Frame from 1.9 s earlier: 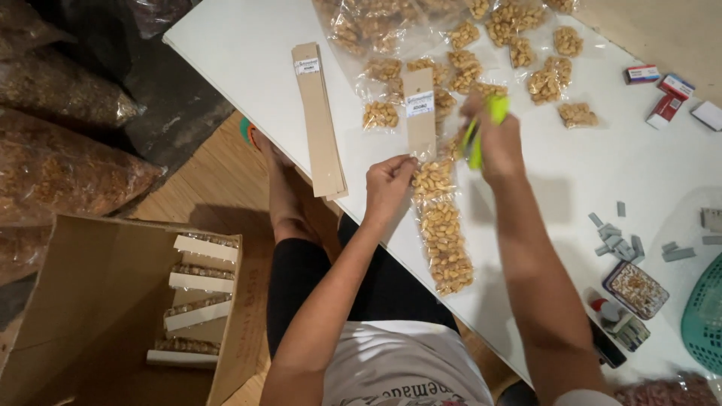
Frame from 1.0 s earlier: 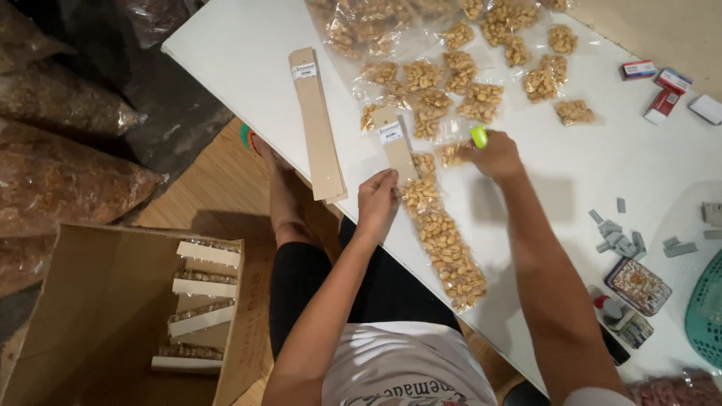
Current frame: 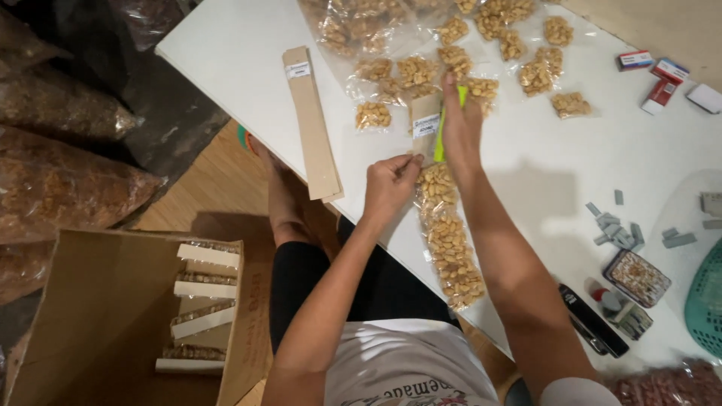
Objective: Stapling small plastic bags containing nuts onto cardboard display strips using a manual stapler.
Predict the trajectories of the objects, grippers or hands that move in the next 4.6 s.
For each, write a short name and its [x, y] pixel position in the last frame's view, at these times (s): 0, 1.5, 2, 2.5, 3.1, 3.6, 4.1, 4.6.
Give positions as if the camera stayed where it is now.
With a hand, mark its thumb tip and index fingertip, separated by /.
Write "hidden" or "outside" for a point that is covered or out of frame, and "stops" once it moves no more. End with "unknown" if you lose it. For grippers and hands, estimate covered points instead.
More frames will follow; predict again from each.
lime green stapler: [449, 122] [475, 116] [462, 127] [521, 183] [455, 191] [396, 256] [425, 185] [441, 175]
labelled cardboard strip: [440, 201] [442, 211] [452, 215] [177, 272] [207, 298] stops
labelled cardboard strip: [311, 124] [311, 124] [311, 124] [311, 124] [311, 121] [310, 131] [359, 95] [379, 87]
small bag of peanuts: [435, 180] [436, 197] hidden hidden hidden hidden hidden hidden
small bag of peanuts: hidden hidden [413, 163] [413, 163] [413, 163] [399, 209] [387, 208] [401, 201]
left hand: [419, 160]/[427, 174] [419, 157]/[423, 157] [423, 189]/[429, 178] [106, 322]/[136, 331] [319, 171]/[310, 182] [319, 172]/[317, 169] [369, 163]/[365, 157] [387, 175]/[386, 173]
right hand: [448, 73]/[458, 79] [487, 76]/[467, 100] [465, 92]/[461, 94] [519, 161]/[507, 160] [430, 211]/[439, 203] [397, 263]/[394, 234] [389, 193]/[397, 182] [405, 168]/[414, 160]

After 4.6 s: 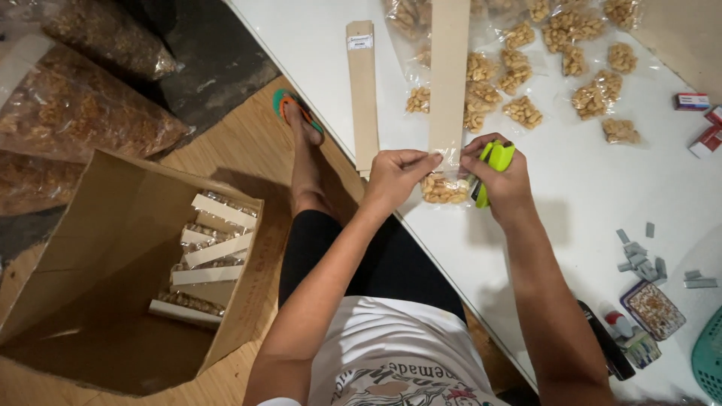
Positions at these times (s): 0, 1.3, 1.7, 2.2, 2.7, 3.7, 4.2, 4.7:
lime green stapler: [492, 169] [527, 152] [501, 141] [506, 127] [555, 111] [516, 125] [499, 131] [497, 136]
labelled cardboard strip: [449, 73] [404, 103] [445, 69] [501, 72] [448, 98] [447, 81] [416, 87] [427, 88]
small bag of peanuts: [446, 187] [431, 177] [450, 180] [470, 187] [467, 203] [462, 199] stops
small bag of peanuts: [522, 111] [494, 153] [455, 171] [473, 178] [467, 193] hidden hidden hidden
small bag of peanuts: [588, 101] [588, 101] [588, 101] [588, 101] [595, 98] [466, 176] [457, 177] [459, 183]
left hand: [439, 159]/[436, 158] [415, 152]/[415, 149] [445, 151]/[446, 149] [464, 162]/[468, 159] [449, 169]/[447, 159] [447, 159]/[453, 163] [430, 161]/[440, 171] [438, 164]/[445, 169]
right hand: [457, 156]/[467, 151] [509, 159]/[519, 146] [469, 146]/[476, 138] [524, 73]/[502, 101] [549, 124]/[571, 103] [525, 90]/[506, 110] [469, 137]/[475, 136] [471, 138]/[474, 130]

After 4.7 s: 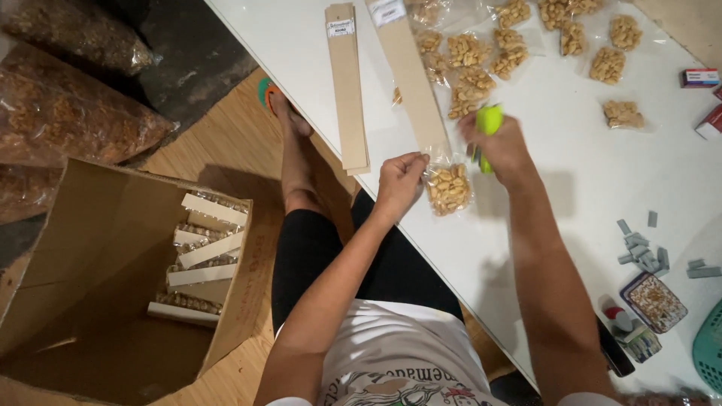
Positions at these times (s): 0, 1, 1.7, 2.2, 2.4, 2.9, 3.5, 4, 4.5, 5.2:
lime green stapler: [487, 129] [470, 103] [510, 120] [471, 141] [448, 120] [472, 100] [449, 112] [509, 125] [492, 118] [472, 129]
labelled cardboard strip: [411, 79] [381, 88] [394, 87] [392, 83] [408, 79] [423, 86] [428, 85] [403, 103] [399, 109] [420, 96]
small bag of peanuts: [450, 201] [426, 203] [430, 202] [431, 204] [431, 207] [435, 205] [435, 207] [432, 220] stops
small bag of peanuts: hidden hidden [482, 122] [423, 168] [423, 173] [436, 174] [436, 177] [426, 181] [424, 179] hidden
small bag of peanuts: hidden hidden hidden hidden hidden hidden [474, 143] [474, 143] [456, 149] [432, 171]
left hand: [426, 161]/[434, 165] [395, 156]/[405, 160] [403, 154]/[410, 156] [396, 147]/[404, 150] [419, 146]/[422, 151] [420, 145]/[415, 176] [424, 153]/[419, 178] [398, 150]/[405, 149] [402, 150]/[405, 148] [403, 154]/[413, 142]
right hand: [459, 132]/[463, 122] [464, 112]/[474, 90] [494, 122]/[502, 114] [443, 156]/[441, 144] [429, 148]/[431, 131] [486, 54]/[459, 76] [449, 67]/[440, 100] [487, 142]/[500, 143] [469, 130]/[483, 134] [442, 145]/[446, 128]

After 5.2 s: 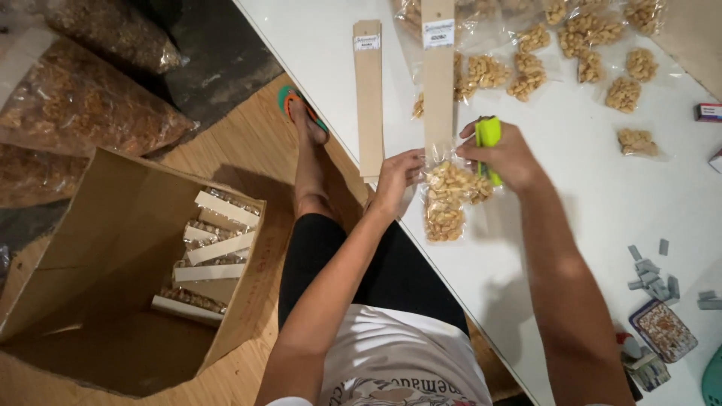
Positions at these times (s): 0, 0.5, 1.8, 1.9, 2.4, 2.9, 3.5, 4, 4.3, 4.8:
lime green stapler: [489, 141] [503, 125] [486, 152] [485, 151] [498, 135] [454, 98] [464, 156] [472, 110] [501, 107] [596, 148]
labelled cardboard strip: [439, 107] [451, 109] [443, 140] [440, 138] [476, 144] [401, 159] [421, 145] [451, 139] [441, 163] [433, 171]
small bag of peanuts: [444, 228] [445, 229] [451, 254] [451, 252] [451, 248] [443, 248] [443, 248] [442, 248] [448, 266] [449, 270]
small bag of peanuts: [448, 178] [450, 184] [451, 211] [450, 210] hidden hidden hidden hidden hidden hidden
small bag of peanuts: [479, 188] [479, 188] [455, 190] [453, 190] [466, 191] [419, 181] hidden hidden hidden hidden
small bag of peanuts: [419, 105] [419, 105] [419, 105] [419, 105] [419, 105] [428, 105] [426, 165] [457, 167] [460, 175] [448, 177]
small bag of peanuts: [636, 142] [636, 142] [636, 142] [636, 142] [636, 142] [636, 142] [636, 142] [636, 142] [636, 142] [560, 157]
left hand: [419, 162]/[428, 151] [434, 158]/[440, 155] [441, 161]/[442, 163] [437, 160]/[440, 161] [462, 164]/[471, 164] [394, 156]/[394, 154] [416, 143]/[417, 142] [443, 144]/[450, 149] [429, 153]/[432, 152] [422, 155]/[422, 154]
right hand: [458, 154]/[463, 139] [522, 84]/[500, 102] [457, 159]/[460, 155] [457, 159]/[459, 155] [522, 86]/[498, 111] [438, 114]/[452, 111] [438, 166]/[448, 166] [486, 59]/[462, 76] [469, 92]/[480, 104] [567, 161]/[582, 160]

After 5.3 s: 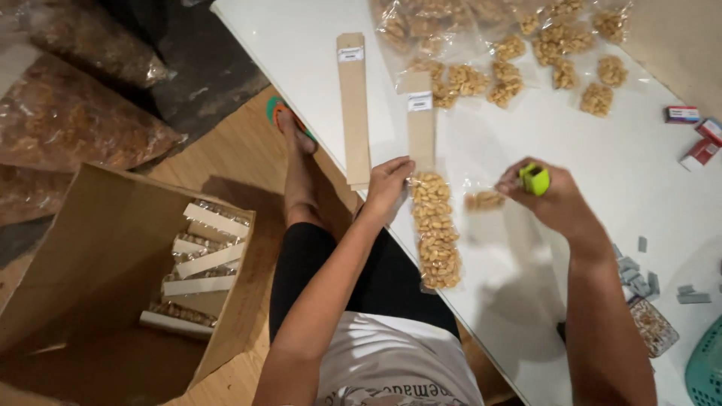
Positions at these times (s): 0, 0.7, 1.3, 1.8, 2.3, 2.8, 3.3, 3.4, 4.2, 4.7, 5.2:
lime green stapler: [535, 178] [495, 121] [460, 108] [520, 129] [463, 162] [469, 118] [517, 98] [519, 108] [473, 138] [491, 115] [475, 133]
labelled cardboard strip: [426, 180] [435, 175] [420, 192] [419, 201] [427, 196] [442, 196] [428, 219] [429, 218] [439, 210] [446, 208] [448, 217]
small bag of peanuts: [441, 276] [441, 274] [447, 287] [450, 290] [451, 287] [451, 285] [453, 303] stops
small bag of peanuts: [485, 200] [442, 175] [435, 179] [423, 181] hidden hidden hidden hidden hidden hidden hidden
small bag of peanuts: [502, 92] [502, 92] [502, 92] [493, 150] [429, 171] [451, 172] [431, 182] [432, 182] hidden hidden hidden
small bag of peanuts: hidden hidden hidden [512, 76] [512, 76] [512, 76] [512, 76] [516, 82] [437, 166] [455, 166] [438, 191]
left hand: [414, 164]/[414, 158] [426, 154]/[435, 157] [407, 169]/[413, 169] [399, 162]/[403, 162] [416, 151]/[421, 154] [440, 152]/[447, 162] [409, 162]/[413, 163] [410, 161]/[407, 158] [425, 146]/[430, 147] [442, 152]/[445, 147] [428, 176]/[435, 177]
right hand: [504, 195]/[503, 181] [516, 82]/[489, 104] [437, 96]/[445, 105] [501, 153]/[511, 145] [434, 169]/[443, 166] [488, 72]/[483, 113] [519, 113]/[531, 86] [522, 118]/[528, 103] [448, 149]/[450, 134] [512, 73]/[489, 98] [488, 87]/[477, 114]

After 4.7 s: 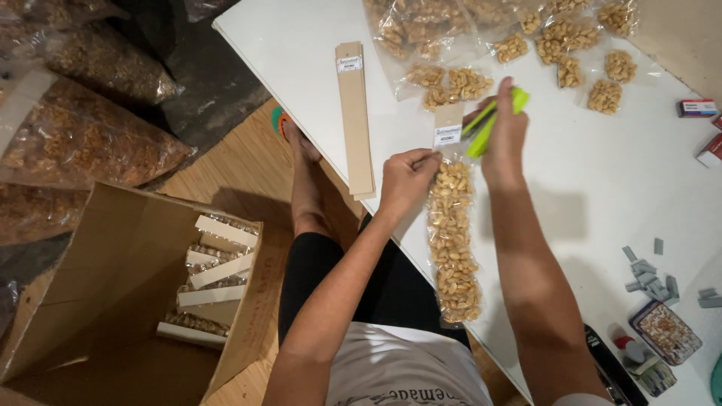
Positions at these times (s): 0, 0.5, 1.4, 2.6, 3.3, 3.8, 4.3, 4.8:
lime green stapler: [490, 122] [476, 139] [489, 104] [464, 106] [423, 160] [501, 202] [463, 198] [476, 192]
labelled cardboard strip: [451, 214] [453, 225] [200, 316] stops
labelled cardboard strip: [355, 118] [355, 118] [355, 118] [363, 124] [331, 104] [365, 120] [399, 112] [418, 111]
small bag of peanuts: [452, 177] [433, 206] hidden hidden hidden hidden hidden hidden
small bag of peanuts: hidden hidden hidden hidden hidden [456, 216] [422, 223] [438, 221]
left hand: [441, 161]/[445, 155] [426, 187]/[433, 188] [262, 244]/[255, 230] [362, 174]/[358, 167] [358, 176]/[354, 163] [381, 187]/[381, 180] [401, 181]/[401, 172] [423, 192]/[424, 189]
right hand: [508, 78]/[488, 104] [486, 93]/[476, 120] [484, 110]/[486, 80] [467, 117]/[454, 81] [413, 170]/[429, 145] [473, 208]/[492, 215] [429, 207]/[439, 194] [441, 197]/[452, 182]

